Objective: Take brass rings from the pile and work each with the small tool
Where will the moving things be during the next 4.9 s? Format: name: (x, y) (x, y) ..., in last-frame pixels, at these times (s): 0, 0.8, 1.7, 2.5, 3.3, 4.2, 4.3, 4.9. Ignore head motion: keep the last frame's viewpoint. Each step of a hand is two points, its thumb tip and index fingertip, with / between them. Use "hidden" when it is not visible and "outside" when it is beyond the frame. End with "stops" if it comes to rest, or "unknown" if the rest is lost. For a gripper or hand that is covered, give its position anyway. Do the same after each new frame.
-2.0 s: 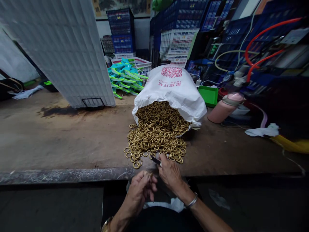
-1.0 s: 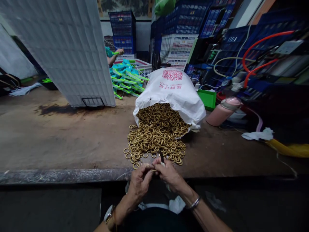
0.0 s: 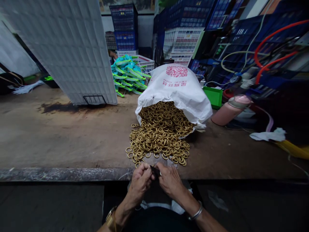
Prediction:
small knife with white-wrapped handle: (156, 171) (154, 158) (160, 163) (155, 172) (147, 160) (163, 172) (163, 172) (157, 163)
brass ring: (151, 169) (145, 174) hidden hidden hidden hidden hidden hidden
handful of brass rings: hidden (141, 185) hidden hidden (138, 195) hidden hidden hidden
left hand: (151, 167)/(150, 172) (145, 169)/(148, 168) (153, 170)/(153, 175) (148, 168)/(149, 174) (143, 174)/(149, 185) (149, 173)/(152, 169) (150, 175)/(154, 170) (150, 169)/(150, 175)
right hand: (164, 176)/(156, 170) (161, 160)/(157, 156) (152, 165)/(156, 170) (161, 177)/(154, 171) (155, 162)/(150, 157) (153, 163)/(158, 167) (154, 164)/(158, 168) (149, 164)/(149, 170)

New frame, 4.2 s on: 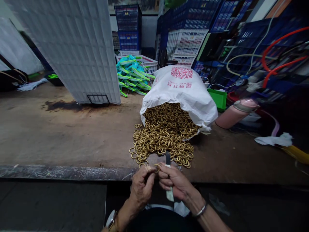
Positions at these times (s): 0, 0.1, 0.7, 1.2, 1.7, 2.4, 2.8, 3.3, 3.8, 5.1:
small knife with white-wrapped handle: (168, 174) (169, 174) (161, 165) (167, 163) (157, 174) (147, 169) (142, 170) (163, 160) (166, 160) (156, 172)
brass ring: (157, 168) (157, 168) (153, 168) (157, 170) (152, 172) (139, 187) hidden hidden hidden hidden
handful of brass rings: hidden hidden hidden hidden hidden (131, 203) (125, 190) hidden hidden hidden
left hand: (154, 174)/(156, 170) (155, 176)/(159, 172) (155, 171)/(155, 177) (156, 172)/(155, 175) (155, 172)/(152, 175) (138, 182)/(142, 190) (127, 175)/(129, 179) (150, 164)/(148, 162) (158, 168)/(159, 173) (153, 167)/(153, 170)
right hand: (159, 165)/(162, 169) (159, 165)/(163, 170) (154, 165)/(154, 171) (160, 163)/(159, 169) (166, 181)/(157, 173) (153, 174)/(149, 167) (150, 170)/(145, 166) (157, 163)/(159, 167) (157, 160)/(159, 165) (165, 177)/(156, 170)

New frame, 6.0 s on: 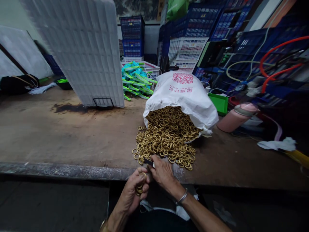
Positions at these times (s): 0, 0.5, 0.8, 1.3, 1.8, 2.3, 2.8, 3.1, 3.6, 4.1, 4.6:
small knife with white-wrapped handle: (150, 163) (152, 162) (161, 162) (163, 164) (164, 170) (167, 166) (158, 175) (158, 167) (144, 161) (164, 162) (173, 171)
brass ring: hidden hidden (154, 170) (156, 170) (156, 171) (158, 172) (154, 174) (159, 181) hidden hidden hidden
brass ring: hidden hidden hidden hidden hidden hidden hidden hidden hidden (155, 164) (161, 174)
handful of brass rings: (140, 188) (143, 184) hidden hidden hidden hidden hidden (153, 195) (139, 190) hidden hidden
left hand: (144, 175)/(145, 172) (147, 170)/(147, 172) (151, 171)/(152, 163) (155, 172)/(158, 174) (157, 172)/(157, 176) (156, 172)/(156, 177) (157, 175)/(155, 181) (157, 181)/(159, 188) (143, 173)/(147, 174) (151, 167)/(151, 167) (159, 168)/(156, 175)
right hand: (152, 166)/(152, 162) (156, 166)/(153, 163) (156, 168)/(157, 171) (157, 166)/(159, 173) (157, 167)/(160, 175) (161, 167)/(160, 174) (166, 180)/(159, 175) (166, 172)/(159, 167) (152, 163)/(146, 159) (156, 162)/(158, 166) (162, 170)/(163, 175)

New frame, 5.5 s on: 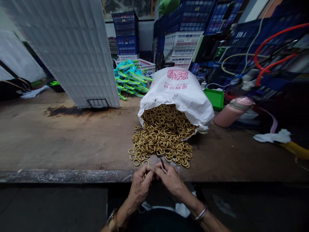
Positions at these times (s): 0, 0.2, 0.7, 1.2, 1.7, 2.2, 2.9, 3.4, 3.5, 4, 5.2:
small knife with white-wrapped handle: (163, 166) (161, 167) (163, 171) (157, 175) (146, 163) (152, 162) (164, 172) (161, 171) (159, 174) (154, 166) (162, 165)
brass ring: (155, 170) (154, 170) (154, 171) (152, 175) hidden hidden hidden hidden hidden hidden hidden
brass ring: hidden hidden hidden hidden hidden hidden (156, 172) (154, 172) (154, 172) (150, 179) hidden
left hand: (154, 171)/(156, 176) (154, 171)/(154, 178) (151, 171)/(151, 178) (152, 176)/(150, 183) (155, 187)/(156, 191) (157, 186)/(158, 192) (156, 173)/(154, 182) (154, 172)/(154, 179) (153, 172)/(153, 178) (148, 180)/(149, 185) (155, 167)/(154, 168)
right hand: (155, 167)/(157, 173) (154, 168)/(155, 175) (158, 170)/(157, 175) (166, 179)/(158, 175) (150, 165)/(149, 162) (153, 164)/(152, 163) (157, 171)/(160, 175) (160, 171)/(158, 175) (161, 178)/(156, 176) (162, 172)/(155, 166) (156, 165)/(157, 171)

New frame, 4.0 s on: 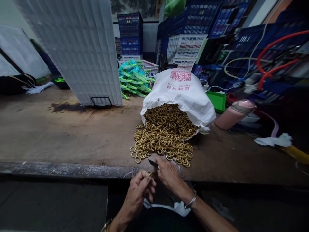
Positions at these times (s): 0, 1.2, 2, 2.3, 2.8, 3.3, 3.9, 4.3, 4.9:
small knife with white-wrapped handle: (154, 164) (163, 163) (163, 161) (157, 165) (158, 158) (160, 159) (161, 156) (160, 156) (159, 159)
left hand: (149, 176)/(150, 182) (156, 164)/(155, 166) (155, 161)/(154, 164) (155, 161)/(153, 165) (152, 164)/(150, 167) (147, 159)/(147, 165) (150, 162)/(148, 165) (150, 161)/(149, 165) (147, 161)/(147, 164)
right hand: (162, 170)/(155, 164) (157, 163)/(158, 169) (161, 161)/(159, 164) (164, 170)/(158, 167) (163, 163)/(159, 162) (152, 159)/(153, 166) (153, 157)/(153, 163) stops

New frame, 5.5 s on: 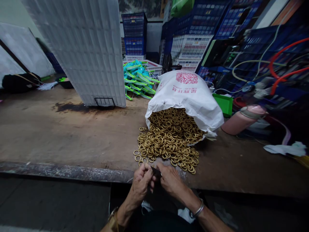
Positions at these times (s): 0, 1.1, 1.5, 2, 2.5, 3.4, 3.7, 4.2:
small knife with white-wrapped handle: (156, 171) (147, 164) (166, 163) (169, 168) (175, 171) (195, 170) (185, 163) (178, 159)
brass ring: hidden hidden (156, 172) (160, 175) (166, 177) (175, 190) hidden hidden
handful of brass rings: hidden (132, 184) hidden hidden hidden (168, 207) (168, 201) (163, 187)
left hand: (152, 169)/(151, 173) (135, 170)/(135, 173) (153, 170)/(155, 167) (161, 174)/(160, 179) (164, 176)/(162, 181) (175, 187)/(178, 201) (175, 187)/(174, 189) (168, 174)/(164, 177)
right hand: (162, 174)/(157, 172) (153, 168)/(148, 163) (158, 169)/(160, 171) (162, 169)/(164, 178) (169, 172)/(168, 179) (195, 174)/(192, 168) (187, 165)/(187, 162) (179, 161)/(178, 159)

